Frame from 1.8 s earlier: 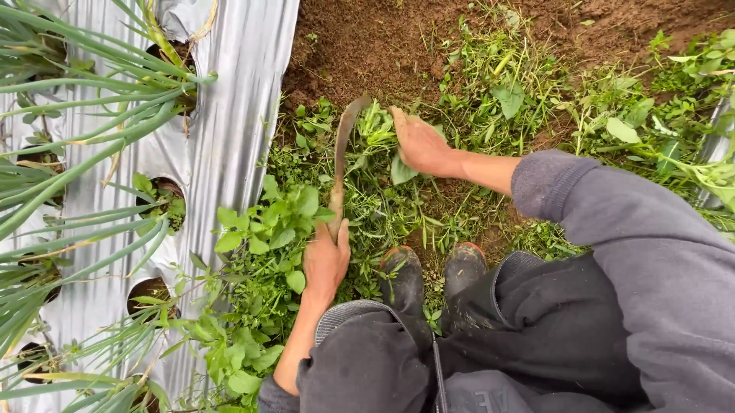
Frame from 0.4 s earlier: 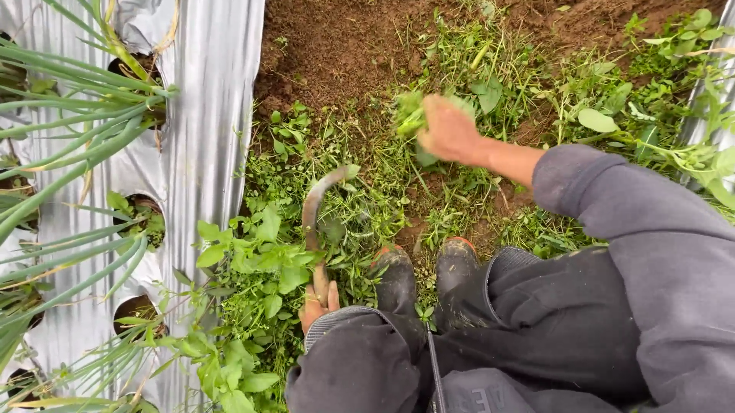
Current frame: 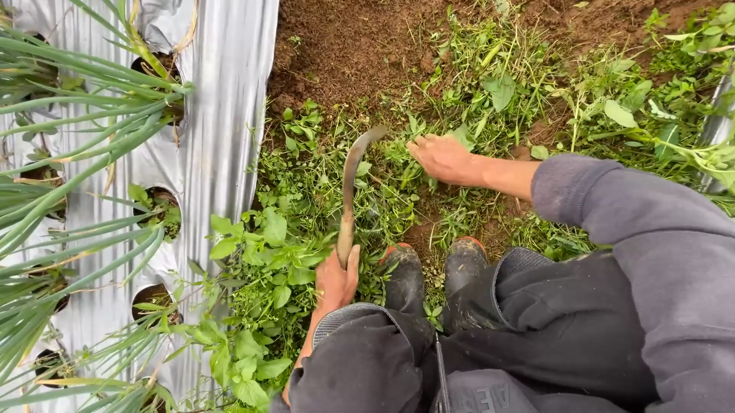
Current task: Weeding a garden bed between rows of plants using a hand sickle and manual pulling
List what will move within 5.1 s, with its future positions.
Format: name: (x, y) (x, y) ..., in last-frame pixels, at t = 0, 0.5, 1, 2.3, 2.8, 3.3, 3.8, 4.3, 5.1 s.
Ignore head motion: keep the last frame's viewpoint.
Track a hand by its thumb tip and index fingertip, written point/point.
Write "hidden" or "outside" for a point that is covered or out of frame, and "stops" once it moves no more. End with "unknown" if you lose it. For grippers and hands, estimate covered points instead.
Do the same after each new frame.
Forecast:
hand sickle with wooden handle: (348, 209) (353, 242) (372, 176) (408, 66) (417, 111) (414, 118) (410, 143) (373, 139) (355, 177)
bunch of green weeds: (427, 140) (442, 120) (444, 111) (482, 71) (492, 44) stops
left hand: (354, 248)/(346, 254) (353, 279)/(342, 275) (340, 224)/(361, 208) (381, 119)/(371, 121) (400, 137)/(396, 123) (401, 139)/(398, 125) (400, 174)/(394, 159) (368, 184)/(368, 200) (352, 212)/(354, 227)
right hand: (424, 154)/(415, 148) (453, 120)/(449, 116) (475, 122)/(453, 111) (497, 102)/(497, 43) (477, 128)/(484, 108) (478, 98)/(483, 72) (471, 103)/(480, 78) (465, 134)/(486, 83) (472, 130)/(483, 77)

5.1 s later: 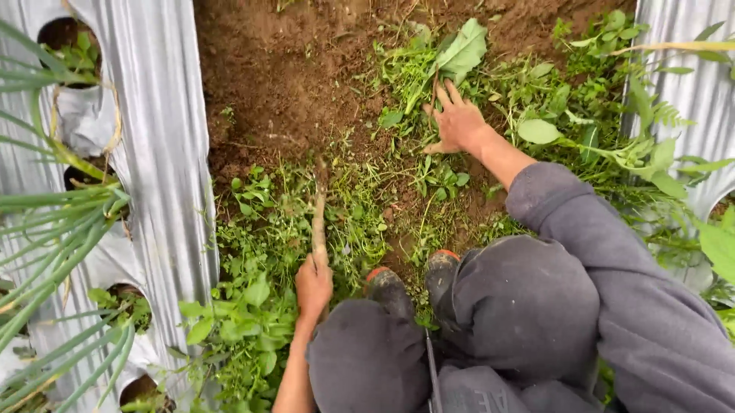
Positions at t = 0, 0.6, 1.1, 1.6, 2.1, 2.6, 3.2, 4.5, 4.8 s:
hand sickle with wooden handle: (319, 213) (314, 216) (308, 201) (308, 202) (341, 181) (355, 187) (343, 190) (366, 178) (338, 201)
left hand: (323, 249)/(329, 262) (316, 239)/(316, 248) (312, 239)/(318, 252) (307, 223)/(318, 252) (340, 209)/(348, 227) (344, 238)/(349, 258) (341, 219)/(344, 240) (368, 214)/(361, 208) (351, 222)/(341, 218)
right hand: (422, 149)/(423, 96) (421, 153)/(422, 100) (422, 150)/(422, 97) (424, 151)/(424, 101) (423, 151)/(422, 101) (423, 151)/(424, 101) (423, 153)/(426, 105) (424, 150)/(435, 108) (423, 152)/(434, 108)

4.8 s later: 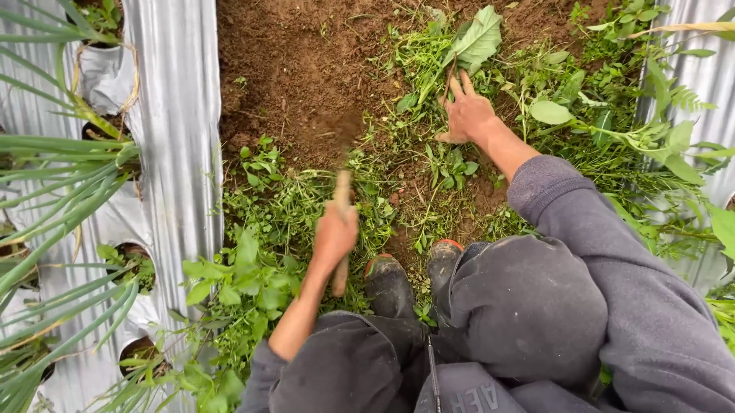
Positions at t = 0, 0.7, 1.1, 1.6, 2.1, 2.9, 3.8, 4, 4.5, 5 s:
hand sickle with wooden handle: (343, 181) (324, 127) (370, 128) (350, 52) (360, 36) (234, 13) stops
bunch of green weeds: (436, 57) (436, 57) (436, 57) (436, 57) (436, 57) (443, 65) (423, 35) (411, 39) (406, 56) (387, 89)
left hand: (356, 202)/(346, 200) (329, 161)/(325, 169) (369, 139)/(364, 134) (319, 51)/(311, 65) (367, 65)/(352, 72) (230, 58)/(205, 54) (239, 58)/(212, 47) (237, 54)/(214, 51) (239, 61)/(214, 52) (238, 57)/(209, 43)
right hand: (432, 141)/(445, 99) (380, 171)/(359, 147) (428, 114)/(437, 104) (405, 137)/(432, 72) (411, 139)/(431, 78) (401, 96)/(401, 37) (390, 46)/(419, 4) (379, 72)/outside (402, 92)/(372, 30) (373, 68)/(412, 47)

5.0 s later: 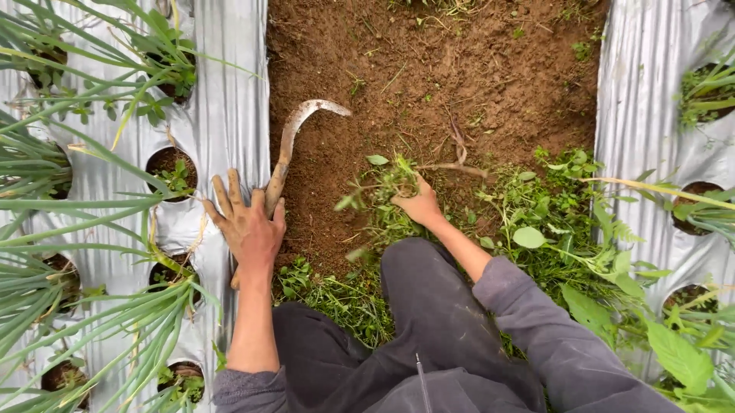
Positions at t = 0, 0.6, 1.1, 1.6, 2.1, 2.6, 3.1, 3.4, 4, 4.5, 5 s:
hand sickle with wooden handle: (281, 168) (283, 168) (281, 168) (302, 157) (375, 192) (348, 199) (375, 189) (354, 114) (406, 130) (411, 211) (406, 231)
bunch of green weeds: (388, 189) (384, 203) outside outside outside outside outside hidden hidden hidden hidden
left hand: (280, 202)/(259, 196) (282, 204)/(259, 201) (281, 202)/(266, 202) (302, 192)/(280, 192) (355, 222)/(352, 204) (350, 227)/(333, 227) (365, 208)/(347, 206) (355, 147)/(340, 127) (392, 159)/(394, 131) (396, 241)/(409, 210) (397, 271)/(388, 261)
right hand: (388, 200)/(415, 176) (393, 189)/(431, 181) (431, 3)/outside (451, 227)/(469, 197) (455, 242)/(468, 202) (458, 240)/(466, 204) (499, 208)/(510, 179) (473, 246)/(472, 213) (485, 237)/(473, 213) (480, 238)/(472, 212) (487, 235)/(483, 206)

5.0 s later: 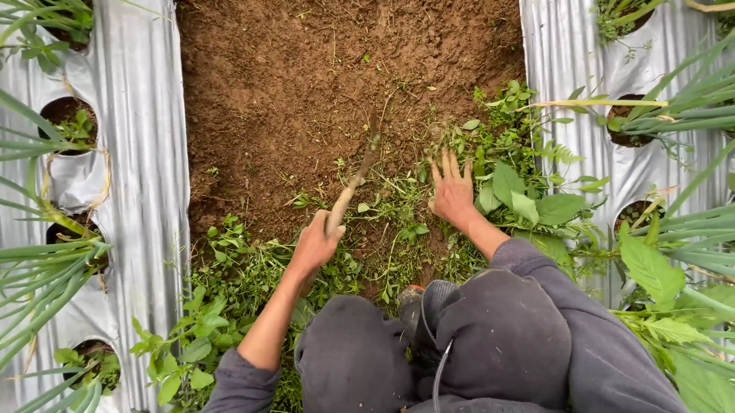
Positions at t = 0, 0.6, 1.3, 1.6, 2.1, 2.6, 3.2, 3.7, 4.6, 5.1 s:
hand sickle with wooden handle: (350, 189) (390, 122) (395, 160) (400, 133) (385, 142) (397, 152) (374, 192) (417, 138) (360, 202) (341, 139)
left hand: (342, 231)/(334, 224) (383, 147)/(377, 165) (386, 174)/(384, 195) (390, 156)/(386, 176) (375, 170)/(374, 186) (382, 173)/(379, 189) (362, 212)/(361, 238) (408, 158)/(404, 178) (347, 231)/(336, 244) (318, 167)/(335, 140)
right hand: (439, 193)/(433, 165) (417, 211)/(439, 169) (420, 214)/(438, 172) (420, 217)/(437, 175) (420, 217)/(437, 175) (419, 215)/(437, 175) (417, 217)/(435, 177) (418, 215)/(436, 174) (416, 213)/(436, 172) (417, 208)/(434, 175)

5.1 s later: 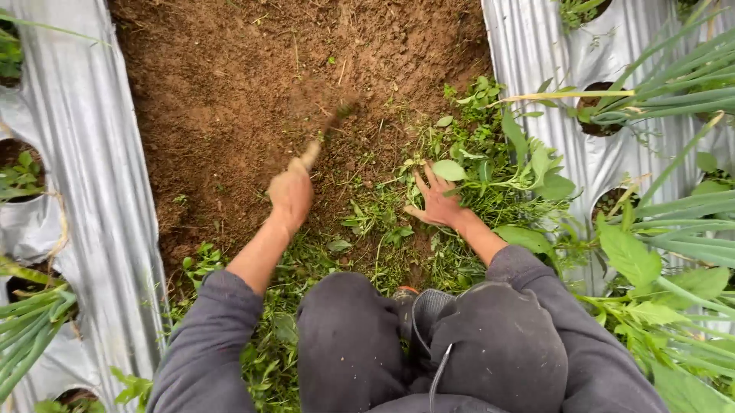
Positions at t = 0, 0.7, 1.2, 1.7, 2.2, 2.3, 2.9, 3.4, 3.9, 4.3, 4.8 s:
hand sickle with wooden handle: (314, 149) (254, 186) (253, 183) (304, 246) (263, 229) (264, 226) (273, 226) stops
left hand: (294, 180)/(307, 151) (268, 218)/(256, 238) (267, 217)/(257, 237) (305, 265)/(289, 251) (283, 258)/(276, 260) (282, 259)/(275, 262) (289, 259)/(276, 265) stops
right hand: (400, 210)/(414, 173) (332, 140)/(356, 120) (334, 224)/(333, 204) (373, 235)/(380, 193) (361, 238)/(357, 177) (361, 230)/(347, 169) (334, 240)/(337, 188) (364, 209)/(369, 206) (354, 234)/(363, 174) (379, 244)/(357, 184) (378, 242)/(370, 207)

